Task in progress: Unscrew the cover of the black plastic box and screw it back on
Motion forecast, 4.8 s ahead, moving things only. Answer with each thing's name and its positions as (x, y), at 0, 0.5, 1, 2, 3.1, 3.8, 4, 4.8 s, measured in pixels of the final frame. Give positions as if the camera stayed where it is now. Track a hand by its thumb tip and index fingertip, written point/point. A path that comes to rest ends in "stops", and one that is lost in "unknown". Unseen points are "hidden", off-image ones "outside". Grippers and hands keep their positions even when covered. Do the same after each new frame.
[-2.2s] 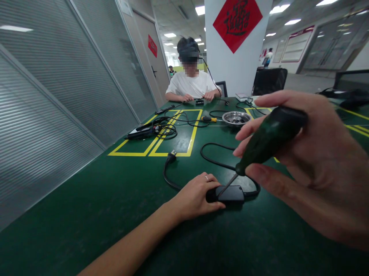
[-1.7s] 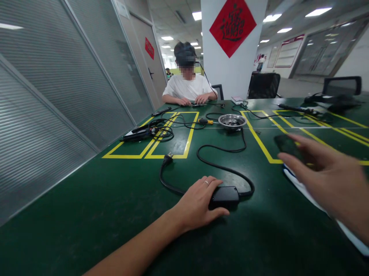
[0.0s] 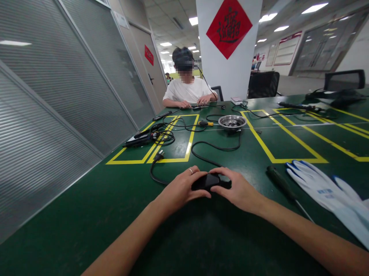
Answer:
black plastic box cover: (207, 180) (248, 177) (256, 173) (241, 170) (248, 171) stops
black plastic box base: (206, 189) (204, 193) (206, 187) (205, 188) (231, 212) (229, 219) (229, 219) (236, 218)
circuit board with black power cord: hidden (204, 186) (205, 180) (204, 179) (216, 189) (228, 211) (229, 211) (236, 212)
left hand: (210, 197)/(210, 175) (206, 196)/(208, 179) (206, 185)/(206, 176) (205, 183)/(204, 173) (220, 198)/(215, 183) (226, 224)/(232, 205) (226, 223)/(232, 205) (233, 221)/(246, 200)
right hand: (213, 190)/(209, 173) (262, 175)/(252, 165) (269, 167)/(255, 166) (238, 174)/(235, 162) (258, 211)/(251, 192) (259, 216)/(239, 203) (259, 215)/(239, 203) (257, 189)/(249, 177)

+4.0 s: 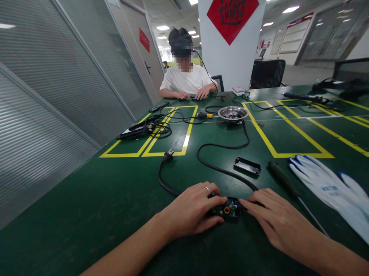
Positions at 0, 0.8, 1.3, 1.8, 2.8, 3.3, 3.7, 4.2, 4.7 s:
green-handled screwdriver: (292, 190) (292, 190) (292, 190) (292, 190) (285, 184) (332, 152) (314, 165) (318, 173) (317, 176)
black plastic box cover: (247, 167) (247, 167) (251, 171) (233, 196) (225, 203) stops
black plastic box base: (225, 218) (233, 216) (225, 213) stops
circuit board with black power cord: (225, 209) (233, 210) (226, 207) hidden hidden hidden hidden hidden hidden
small black screw: hidden hidden hidden (237, 165) (237, 165) (237, 165) (238, 165) (231, 183) (231, 193)
left hand: (222, 222)/(229, 202) (229, 219)/(244, 198) (225, 220)/(237, 197) (238, 213)/(233, 181) (235, 229)/(228, 180) (230, 222)/(230, 189) (226, 219)/(233, 202) stops
right hand: (258, 213)/(237, 200) (257, 186)/(249, 172) (261, 180)/(253, 165) (248, 213)/(246, 185) (269, 182)/(270, 165) (325, 146)/(323, 151) (304, 161)/(306, 158) (326, 166)/(332, 167) (329, 168)/(328, 169)

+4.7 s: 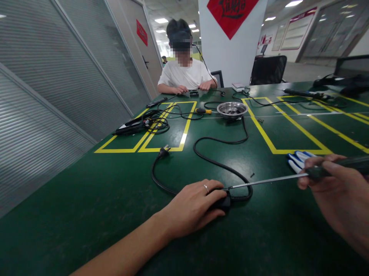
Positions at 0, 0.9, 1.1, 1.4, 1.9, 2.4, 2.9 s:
green-handled screwdriver: (317, 172) (317, 173) (326, 171) (341, 168) (313, 183) (303, 188) (301, 187)
small black screw: (252, 175) (252, 175) (252, 175) (252, 177) (219, 191) (215, 196) (216, 198)
left hand: (223, 214)/(229, 197) (223, 213)/(231, 197) (223, 219)/(227, 193) (207, 210)/(214, 193) (206, 179)/(213, 184) (206, 182)/(214, 188) (213, 201)/(214, 202)

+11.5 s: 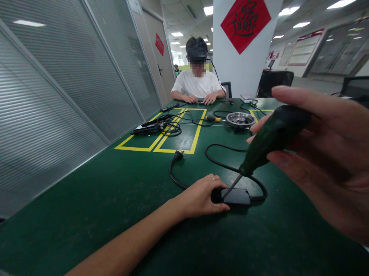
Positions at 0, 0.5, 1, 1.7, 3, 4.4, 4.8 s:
green-handled screwdriver: (261, 150) (273, 153) (309, 162) (286, 198) stops
black plastic box cover: (235, 196) (235, 196) (222, 192) (220, 189) (219, 187) (233, 190) (257, 170)
black plastic box base: (235, 205) (235, 205) (222, 201) (222, 198) (220, 195) (231, 201) (222, 197)
left hand: (230, 212)/(230, 192) (230, 212)/(229, 193) (221, 206)/(224, 186) (222, 201)/(224, 186) (216, 197)/(219, 184) (231, 203)/(232, 183) (217, 199)/(223, 184)
right hand: (276, 159)/(280, 100) (268, 164)/(287, 89) (291, 172)/(295, 149) (245, 199)/(237, 192) (246, 198)/(234, 192) (243, 202)/(240, 179) (267, 174)/(257, 165)

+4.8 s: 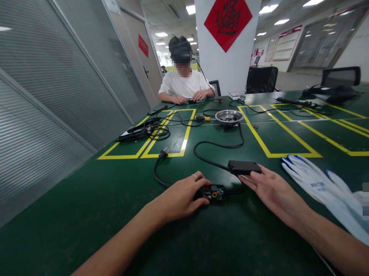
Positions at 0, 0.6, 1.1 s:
black plastic box cover: (244, 167) (267, 166) (234, 165)
circuit board with black power cord: (212, 192) (203, 174) (197, 166)
left hand: (207, 202)/(213, 186) (204, 178)/(205, 171) (196, 169)/(197, 163)
right hand: (253, 171)/(244, 163) (274, 158)/(258, 158) (232, 169)/(233, 159)

